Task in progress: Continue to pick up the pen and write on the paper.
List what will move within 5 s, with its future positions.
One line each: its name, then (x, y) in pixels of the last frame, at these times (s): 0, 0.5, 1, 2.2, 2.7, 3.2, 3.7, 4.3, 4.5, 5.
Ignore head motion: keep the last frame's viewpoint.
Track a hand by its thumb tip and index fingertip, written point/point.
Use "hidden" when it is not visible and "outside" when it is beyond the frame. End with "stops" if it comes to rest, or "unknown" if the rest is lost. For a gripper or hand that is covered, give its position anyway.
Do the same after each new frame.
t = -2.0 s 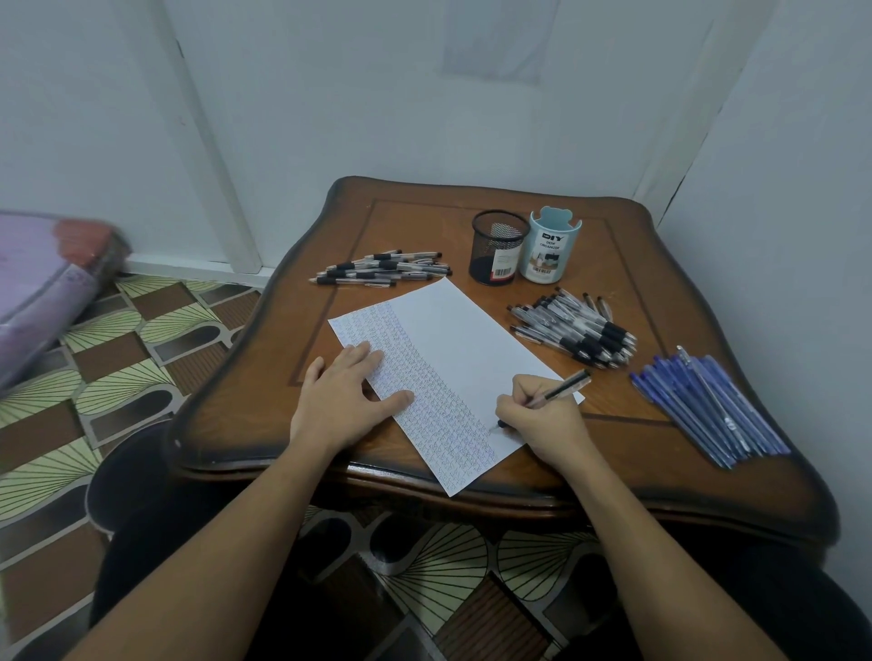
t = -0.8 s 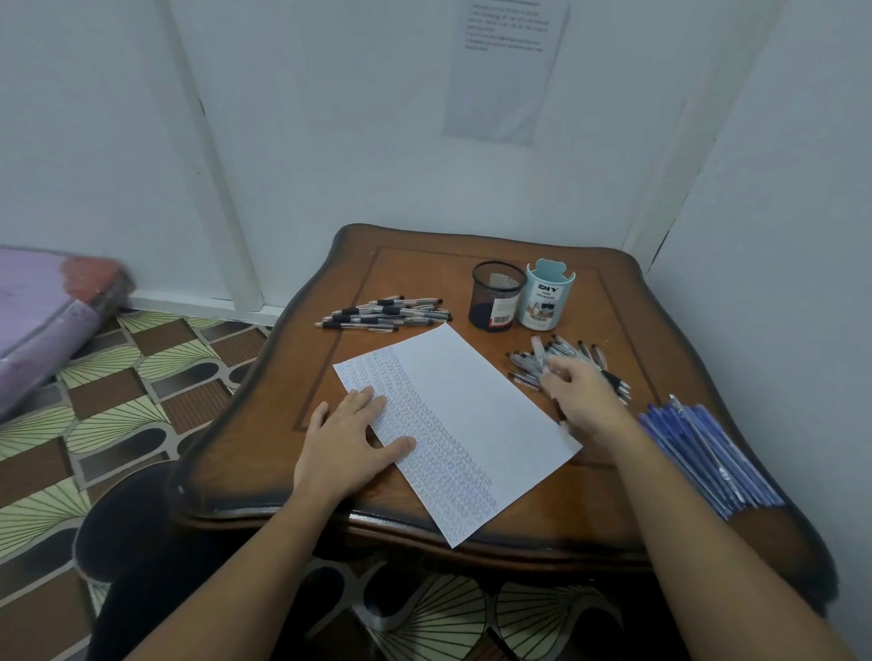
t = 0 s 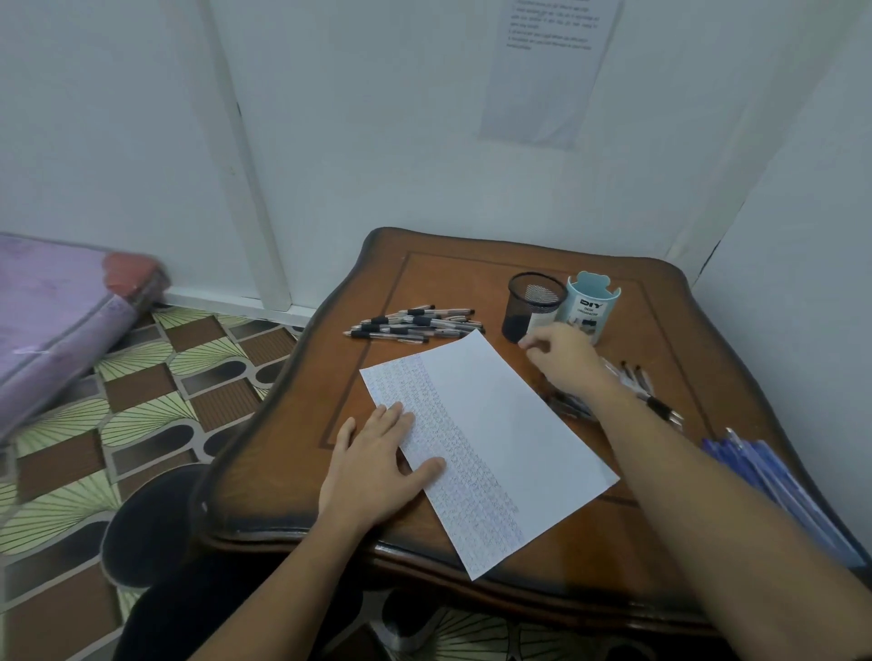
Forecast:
clear pen with black grip: hidden (424, 332) (492, 322) (587, 478) (577, 479) (580, 477) (579, 480) (582, 478) (583, 477) (580, 466)
right hand: (534, 347)/(521, 343) (453, 334)/(441, 334) (505, 292)/(503, 294) (524, 464)/(549, 492) (525, 485)/(562, 506) (530, 481)/(565, 500) (529, 489)/(565, 506) (532, 486)/(568, 504) (533, 479)/(562, 504) (583, 425)/(562, 451)

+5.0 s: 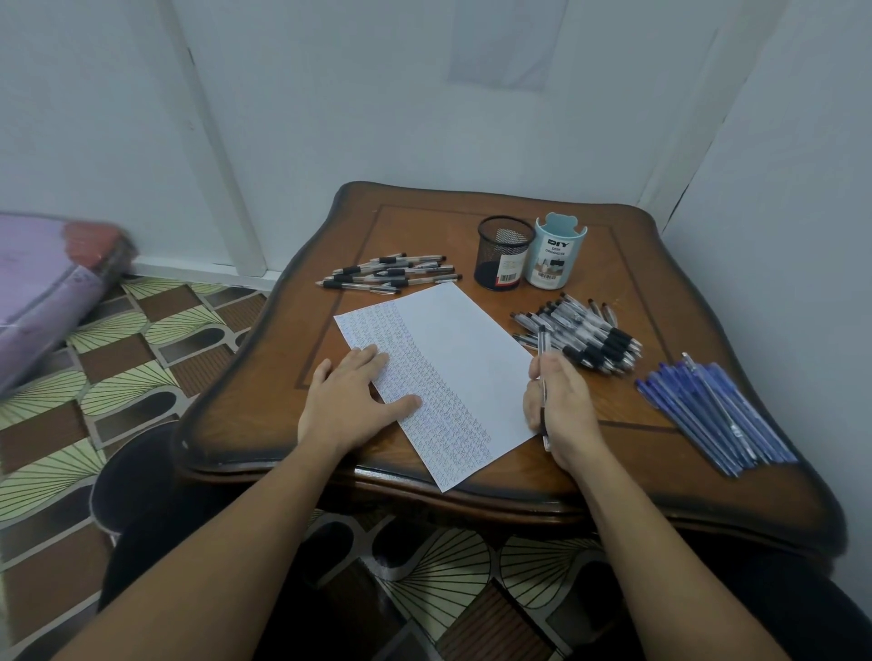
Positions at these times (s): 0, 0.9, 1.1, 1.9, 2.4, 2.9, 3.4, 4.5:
clear pen with black grip: (544, 388) (572, 310) hidden hidden hidden hidden hidden hidden
clear pen with black grip: hidden hidden (417, 277) (431, 269) (553, 335) (556, 390) (549, 404) (547, 405)
right hand: (546, 351)/(527, 376) (570, 304)/(568, 298) (495, 293)/(484, 291) (441, 241)/(439, 242) (533, 277)/(530, 273) (527, 364)/(536, 388) (503, 412)/(531, 427) (504, 412)/(529, 430)

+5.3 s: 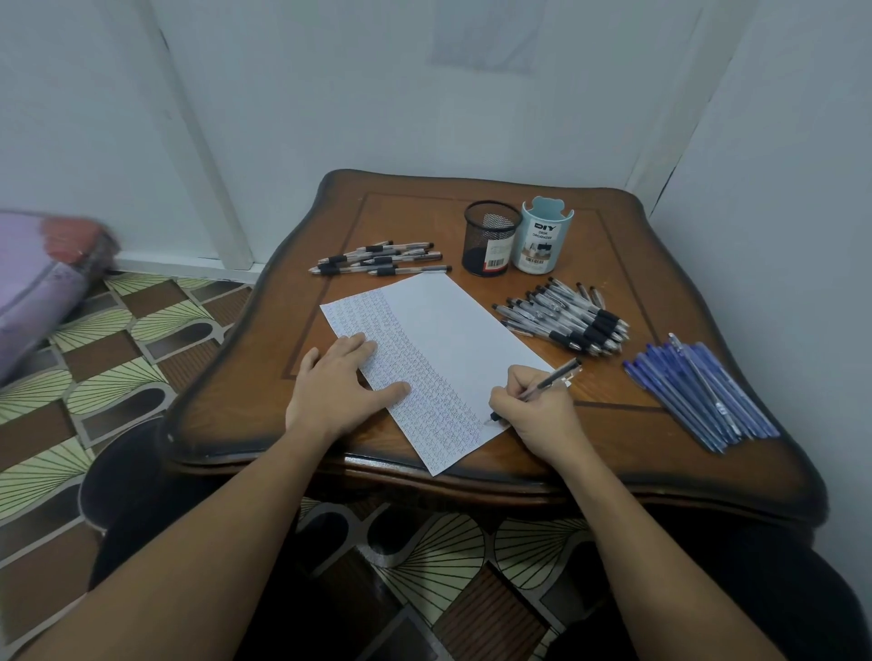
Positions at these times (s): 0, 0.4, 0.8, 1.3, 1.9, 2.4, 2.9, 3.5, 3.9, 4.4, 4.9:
clear pen with black grip: (537, 388) (560, 380) (539, 373) (555, 282) hidden hidden hidden hidden hidden hidden hidden
clear pen with black grip: (409, 271) (409, 271) (409, 271) (409, 271) (409, 271) (412, 270) (526, 281) (547, 366) (540, 390) stops
right hand: (498, 393)/(526, 408) (518, 361)/(526, 389) (541, 338)/(517, 361) (561, 283)/(554, 261) (476, 279)/(465, 275) (443, 273)/(439, 271) (537, 230)/(528, 219) (518, 342)/(521, 369) (491, 392)/(520, 411) (500, 400)/(526, 410) (499, 397)/(528, 411)

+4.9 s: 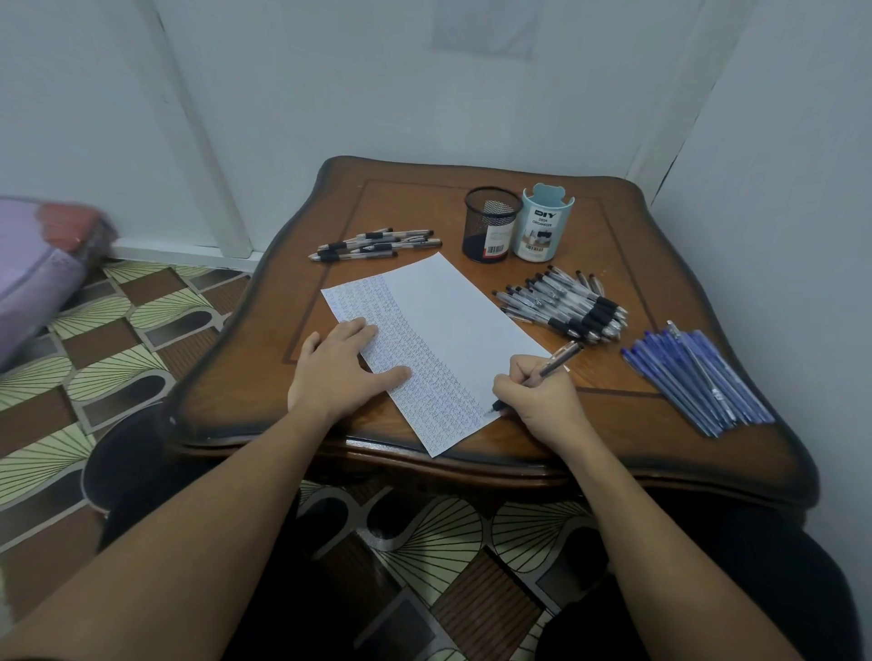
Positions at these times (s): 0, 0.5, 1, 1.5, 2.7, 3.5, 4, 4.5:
white sheet of paper with handwriting: (436, 350) (436, 350) (436, 350) (436, 350) (442, 360) (461, 383) (463, 395) (483, 406)
clear pen with black grip: (538, 375) (539, 374) (546, 374) (546, 369) (571, 276) hidden hidden hidden
clear pen with black grip: hidden hidden hidden hidden (398, 239) (398, 239) (394, 245) (455, 230)
left hand: (407, 362)/(375, 320) (407, 362)/(374, 319) (408, 363)/(375, 320) (405, 362)/(375, 320) (395, 352)/(375, 319) (383, 322)/(379, 302) (378, 319)/(383, 322) (386, 330)/(396, 321)
right hand: (498, 382)/(527, 395) (502, 382)/(529, 393) (506, 382)/(532, 394) (554, 321)/(525, 345) (563, 283)/(570, 285) (456, 265)/(442, 264) (428, 247)/(429, 244) (460, 219)/(471, 216)

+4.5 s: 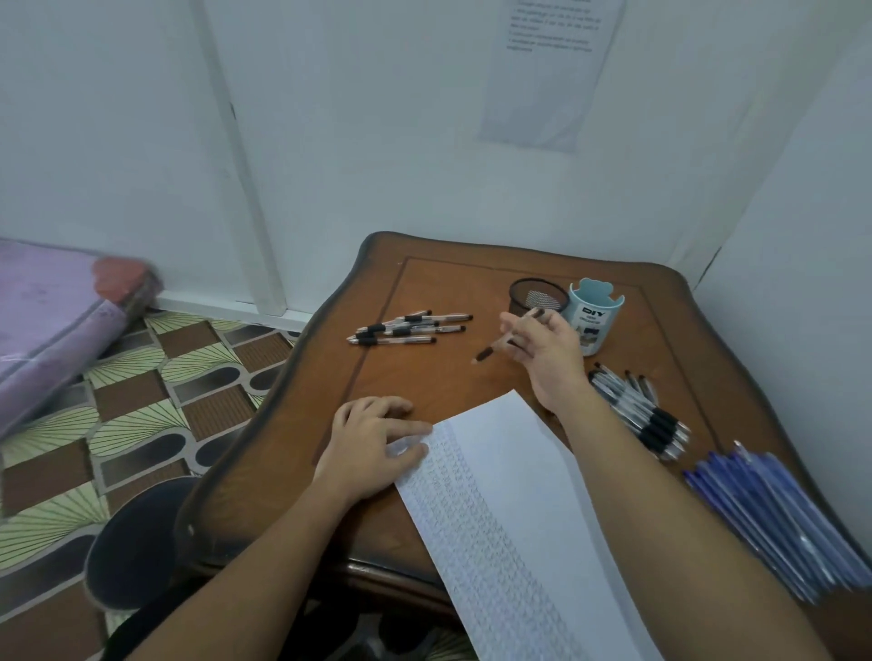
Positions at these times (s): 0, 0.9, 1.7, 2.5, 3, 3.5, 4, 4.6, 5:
white sheet of paper with handwriting: (531, 538) (597, 632) (595, 642) stops
clear pen with black grip: (507, 338) (541, 437) (539, 425) (540, 426) (544, 424) (545, 425) (548, 424) (562, 421) (555, 414)
left hand: (428, 441)/(436, 423) (465, 489)/(469, 467) stops
right hand: (509, 320)/(522, 320) (492, 415)/(499, 431) (496, 428)/(523, 443) (499, 430)/(527, 442) (503, 429)/(529, 440) (502, 429)/(527, 442) (507, 427)/(532, 439) (522, 405)/(535, 424) (566, 372)/(538, 389)

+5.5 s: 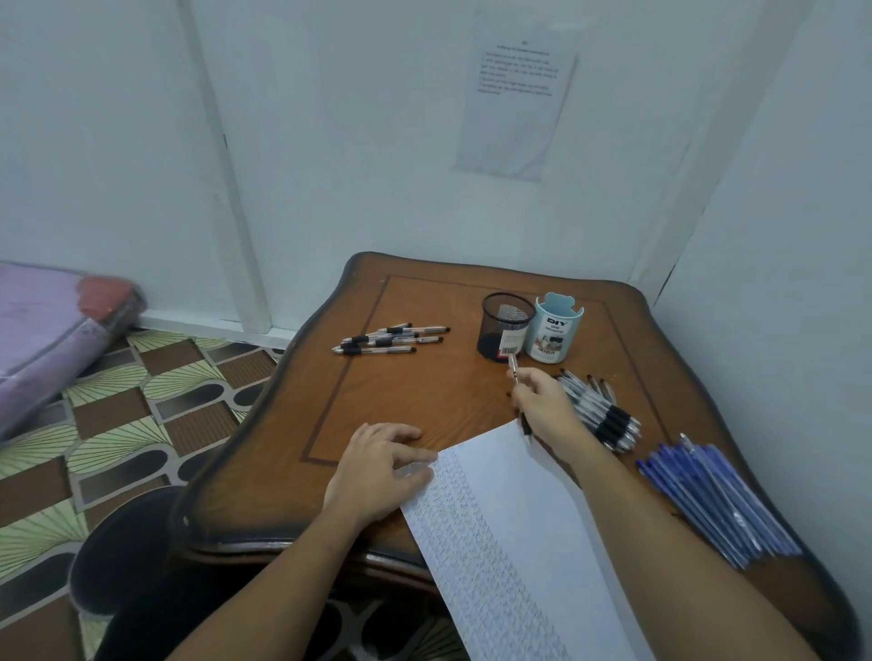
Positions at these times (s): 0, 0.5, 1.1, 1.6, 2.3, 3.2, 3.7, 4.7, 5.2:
clear pen with black grip: (519, 395) (596, 393) hidden hidden hidden hidden hidden hidden hidden
clear pen with black grip: (376, 350) (376, 350) (376, 350) (373, 345) (466, 355) (503, 393) (493, 398) stops
left hand: (435, 463)/(441, 451) (436, 457)/(432, 437) (429, 452)/(425, 427) (432, 452)/(424, 424) (432, 459)/(424, 425) (445, 473)/(432, 438) stops
right hand: (518, 385)/(506, 376) (592, 397)/(582, 387) (547, 365)/(539, 363) (409, 351)/(399, 341) (482, 337)/(481, 337) (482, 371)/(490, 396) (459, 403)/(477, 417) stops

